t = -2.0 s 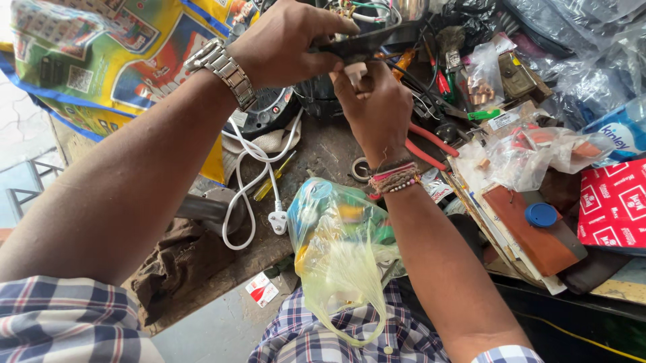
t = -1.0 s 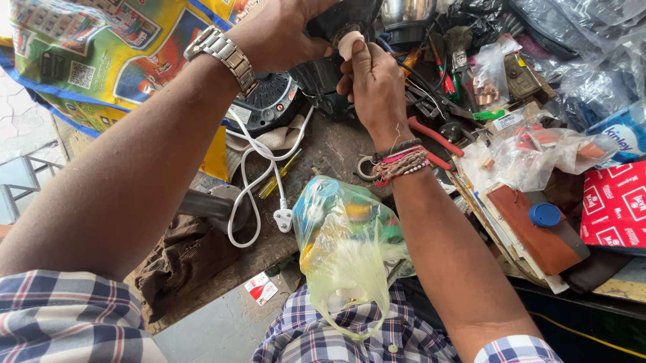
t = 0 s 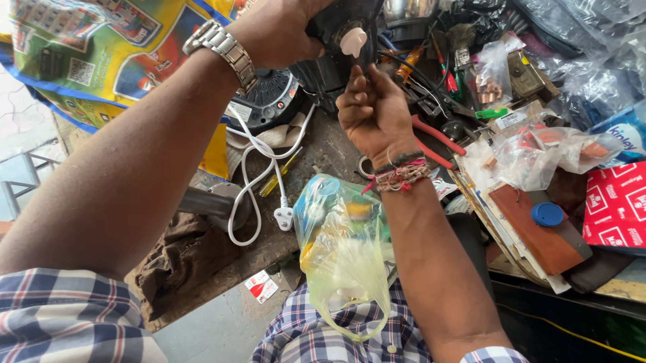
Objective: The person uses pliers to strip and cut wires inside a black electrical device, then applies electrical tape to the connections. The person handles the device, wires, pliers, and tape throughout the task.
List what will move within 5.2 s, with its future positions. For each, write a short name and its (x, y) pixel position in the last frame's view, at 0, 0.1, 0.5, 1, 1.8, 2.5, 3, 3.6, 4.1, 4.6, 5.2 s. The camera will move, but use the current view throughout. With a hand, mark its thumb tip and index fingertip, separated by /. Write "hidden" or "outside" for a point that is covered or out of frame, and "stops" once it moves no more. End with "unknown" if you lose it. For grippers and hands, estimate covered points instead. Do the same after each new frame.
small white knob: (352, 41) (353, 40) (350, 37) (345, 41) (370, 116) (355, 147) stops
red-handled pliers: (428, 138) (428, 138) (428, 138) (428, 138) (428, 138) (428, 138) (408, 128) (433, 131) hidden (366, 91) (364, 94)
right hand: (373, 63)/(356, 67) (381, 57)/(355, 65) (346, 47)/(353, 53) (328, 50)/(363, 47) (349, 116)/(370, 119) (373, 137)/(379, 126) (414, 154)/(423, 142) (435, 169)/(433, 157) (390, 149)/(377, 133) (403, 130)/(389, 119) (398, 139)/(375, 109)

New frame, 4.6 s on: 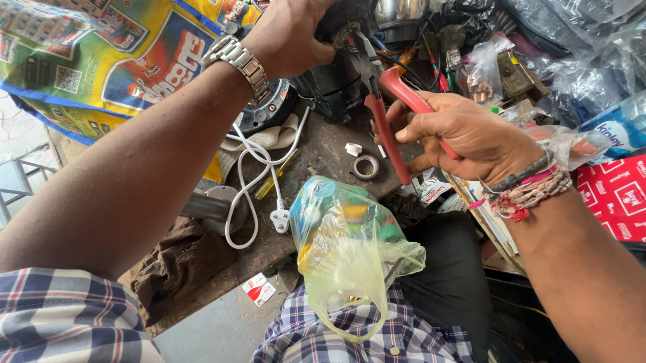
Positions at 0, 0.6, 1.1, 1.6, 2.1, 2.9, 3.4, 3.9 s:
red-handled pliers: (384, 94) (384, 96) (388, 100) (396, 99) (388, 99) (387, 96) stops
left hand: (327, 52)/(341, 0) (328, 51)/(345, 4) (337, 49)/(352, 3) (337, 54)/(353, 0) (335, 54)/(346, 12) (332, 47)/(315, 38) (331, 49)/(324, 29) (332, 48)/(319, 33)
right hand: (402, 131)/(388, 121) (396, 141)/(373, 111) (393, 150)/(377, 109) (398, 141)/(378, 110) (409, 138)/(382, 109) (402, 128)/(377, 102) (402, 125)/(380, 102) (405, 138)/(381, 110)

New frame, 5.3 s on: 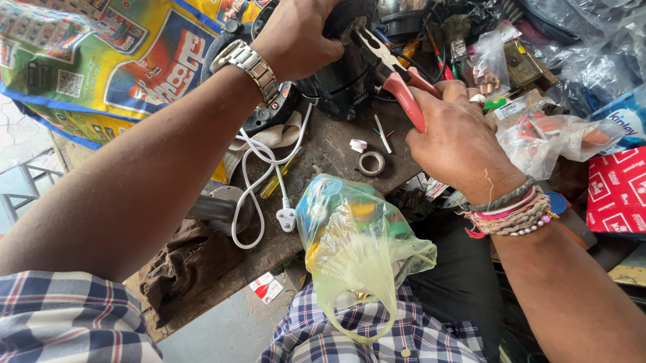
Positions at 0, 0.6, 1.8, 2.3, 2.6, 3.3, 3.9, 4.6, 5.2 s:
red-handled pliers: (402, 81) (398, 82) (397, 85) (401, 84) (400, 81) (398, 87) (399, 91) (393, 91) (391, 90)
left hand: (336, 46)/outside (336, 44)/(340, 6) (338, 43)/(329, 25) (338, 44)/(337, 17) (340, 42)/(334, 22) (335, 47)/(323, 31) (335, 44)/(322, 30) (332, 49)/(336, 20) (333, 47)/(329, 26)
right hand: (415, 134)/(410, 90) (412, 135)/(412, 102) (416, 137)/(401, 91) (416, 131)/(414, 100) (411, 134)/(401, 110) (412, 144)/(394, 120) (417, 136)/(384, 108) (411, 138)/(375, 107) (399, 143)/(380, 114)

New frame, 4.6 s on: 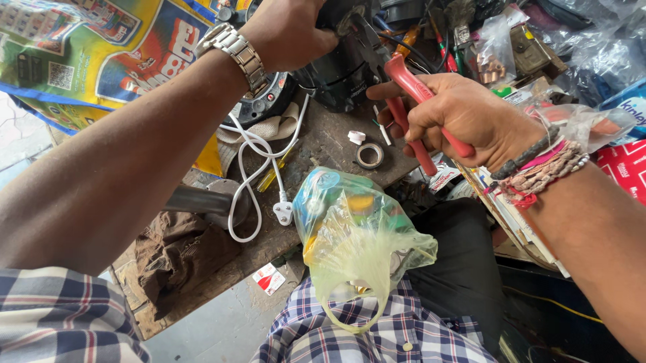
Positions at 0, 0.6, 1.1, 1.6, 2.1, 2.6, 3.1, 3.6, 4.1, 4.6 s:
black mixer grinder housing: (338, 55) (337, 56) (333, 51) (327, 52) (322, 53) (326, 49) (328, 45) (329, 41) (325, 28) (319, 26)
red-handled pliers: (395, 81) (393, 81) (403, 94) (399, 94) (400, 99) (415, 136) (403, 121) (406, 130) stops
left hand: (331, 38)/(336, 7) (333, 36)/(329, 14) (326, 7)/(338, 3) unknown
right hand: (413, 130)/(376, 98) (401, 136)/(381, 105) (413, 150)/(390, 115) (411, 149)/(390, 122) (411, 153)/(395, 132) (424, 169)/(426, 144) (407, 151)/(406, 126) (389, 22)/(386, 9) (351, 21)/(360, 21) outside

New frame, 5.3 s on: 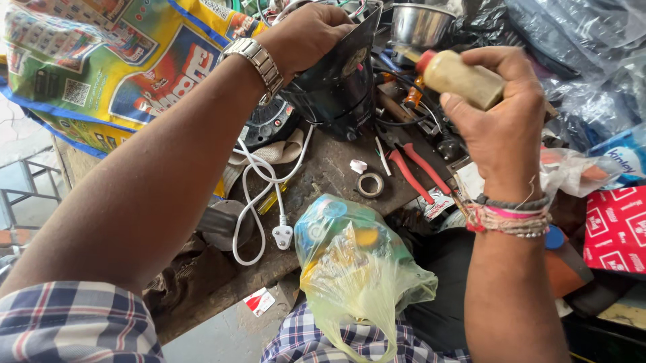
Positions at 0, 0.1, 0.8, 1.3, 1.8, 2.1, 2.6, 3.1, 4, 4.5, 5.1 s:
oil squeeze bottle with red cap: (459, 78) (447, 79) (404, 92) (402, 96) (410, 98) (463, 138) (587, 128) (557, 145) stops
yellow-green plastic bag of items: (357, 264) (357, 264) (357, 264) (357, 264) (357, 264) (357, 264) (357, 264) (357, 264) (347, 268) (342, 271) (506, 188)
left hand: (355, 29)/(360, 40) (356, 30)/(360, 42) (356, 37)/(361, 45) (356, 37)/(360, 46) (359, 38)/(363, 45) (356, 35)/(358, 44) (352, 31)/(362, 38) (352, 36)/(357, 45) (343, 36)/(356, 38) (337, 43)/(356, 38) (342, 40)/(362, 29)
right hand: (440, 91)/(471, 64) (429, 95)/(464, 62) (403, 102)/(436, 72) (402, 105)/(433, 76) (418, 99)/(457, 72) (483, 135)/(489, 131) (552, 134)/(600, 111) (554, 138)/(606, 108) (376, 327)/(355, 291) (353, 317)/(341, 307) (579, 150)/(562, 135)

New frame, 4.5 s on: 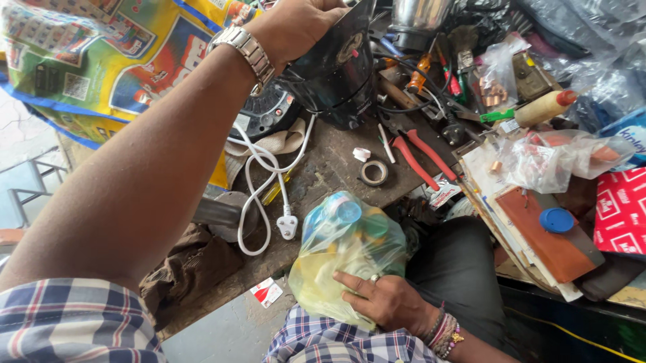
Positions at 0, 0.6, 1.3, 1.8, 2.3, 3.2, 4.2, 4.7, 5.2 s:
red-handled pliers: (411, 146) (411, 146) (411, 146) (409, 141) (443, 151) (398, 107) (401, 99) (398, 96) (389, 89)
yellow-green plastic bag of items: (346, 257) (513, 168) (512, 57) stops
left hand: (336, 22)/(356, 16) (341, 18)/(362, 5) (353, 7)/(363, 19) (351, 13)/(360, 23) stops
right hand: (358, 302)/(346, 293) (592, 127)/(575, 112) (432, 155)/(446, 132) (423, 168)/(430, 163) (439, 187)/(436, 173) (411, 161)/(397, 141) (428, 145)/(390, 119) (426, 143)/(384, 118) (409, 135)/(406, 104)

